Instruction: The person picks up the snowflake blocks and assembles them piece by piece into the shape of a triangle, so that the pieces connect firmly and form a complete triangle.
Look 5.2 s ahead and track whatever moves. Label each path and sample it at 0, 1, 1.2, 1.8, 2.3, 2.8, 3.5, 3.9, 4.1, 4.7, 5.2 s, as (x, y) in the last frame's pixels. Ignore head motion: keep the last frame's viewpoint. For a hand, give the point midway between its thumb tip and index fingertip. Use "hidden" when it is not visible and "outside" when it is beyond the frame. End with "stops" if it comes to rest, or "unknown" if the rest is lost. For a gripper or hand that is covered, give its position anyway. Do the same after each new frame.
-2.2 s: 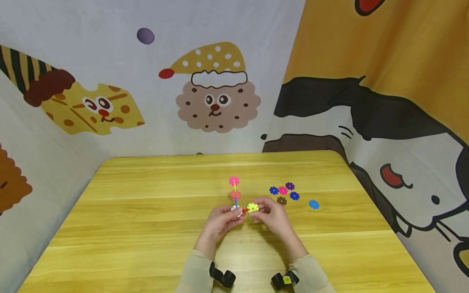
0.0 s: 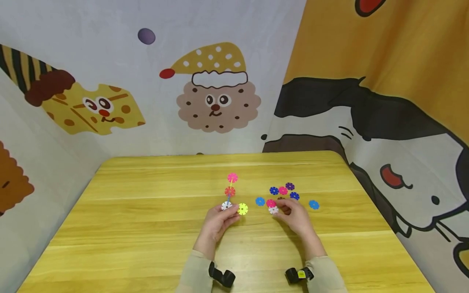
pink snowflake block: (270, 203) (267, 205) (266, 204) (254, 210) (252, 211) (251, 212) (251, 211) (249, 210) stops
right hand: (276, 209) (270, 206) (268, 207) (257, 212) (255, 213) (254, 214) (253, 213) (252, 212) (257, 210) (278, 211) (276, 212)

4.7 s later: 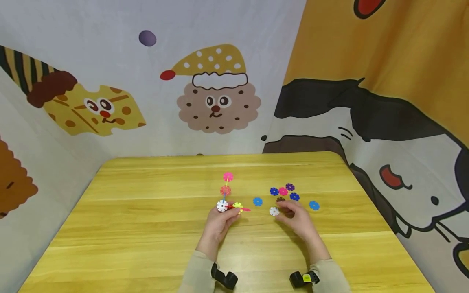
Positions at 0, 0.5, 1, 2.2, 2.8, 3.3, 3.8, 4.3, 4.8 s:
white snowflake block: (274, 211) (274, 211) (273, 214) (255, 213) (254, 215) (253, 213) (250, 212) (247, 211) (244, 211)
right hand: (278, 211) (276, 213) (276, 216) (259, 213) (257, 215) (255, 212) (254, 212) (277, 207) (311, 200)

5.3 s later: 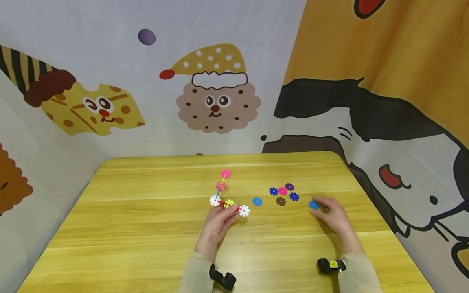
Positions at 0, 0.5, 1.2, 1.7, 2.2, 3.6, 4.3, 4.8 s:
multicolored snowflake block assembly: (218, 200) (218, 200) (218, 200) (219, 200) (220, 200) (229, 205) (223, 225) (222, 225)
pink snowflake block: (238, 209) (238, 209) (238, 209) (241, 209) (241, 209) (250, 208) (245, 222) (242, 223)
white snowflake block: (244, 211) (244, 210) (244, 210) (246, 211) (247, 210) (258, 208) (252, 220) (250, 221)
light blue snowflake block: (314, 205) (313, 206) (293, 209) (263, 212) (256, 211) (266, 210) (260, 218) (258, 220)
left hand: (237, 208) (238, 208) (237, 208) (239, 208) (240, 207) (226, 200) (221, 196) (219, 197)
right hand: (315, 205) (316, 207) (295, 208) (267, 214) (261, 215) (270, 212) (263, 220) (264, 206)

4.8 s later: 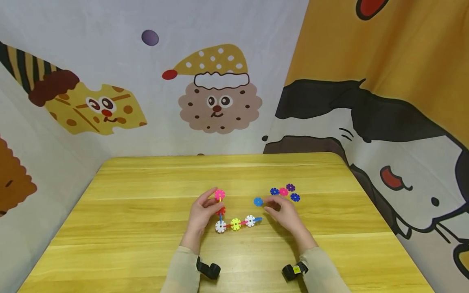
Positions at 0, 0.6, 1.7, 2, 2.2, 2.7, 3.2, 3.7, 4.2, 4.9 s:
light blue snowflake block: (258, 202) (258, 202) (257, 204) (255, 203) (247, 200) (232, 195) stops
right hand: (265, 207) (259, 202) (257, 205) (257, 202) (250, 199) (236, 195) (231, 195) (231, 196) (233, 196) (258, 194)

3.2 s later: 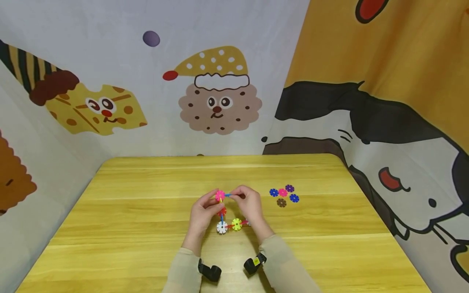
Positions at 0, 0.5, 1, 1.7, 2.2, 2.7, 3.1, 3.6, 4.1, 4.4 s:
brown snowflake block: (281, 203) (281, 203) (281, 203) (281, 203) (281, 203) (282, 202) (281, 204) (277, 203) (256, 197) (247, 196)
right hand: (231, 196) (231, 197) (232, 196) (258, 194) (285, 201) (284, 203) (284, 205) (279, 202) (259, 197) (250, 196)

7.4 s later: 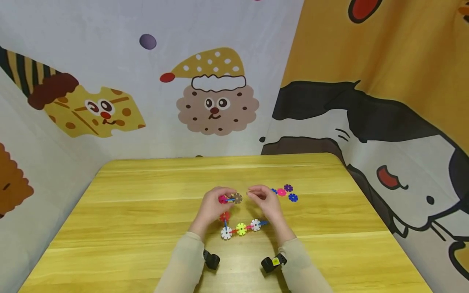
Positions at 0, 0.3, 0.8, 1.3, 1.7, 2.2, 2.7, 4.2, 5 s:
dark blue snowflake block: (293, 197) (293, 197) (293, 197) (293, 197) (293, 198) (291, 201) (259, 198) (246, 197) (242, 198)
right hand: (250, 193) (274, 194) (298, 196) (297, 196) (297, 198) (295, 201) (264, 198) (248, 197) (268, 194)

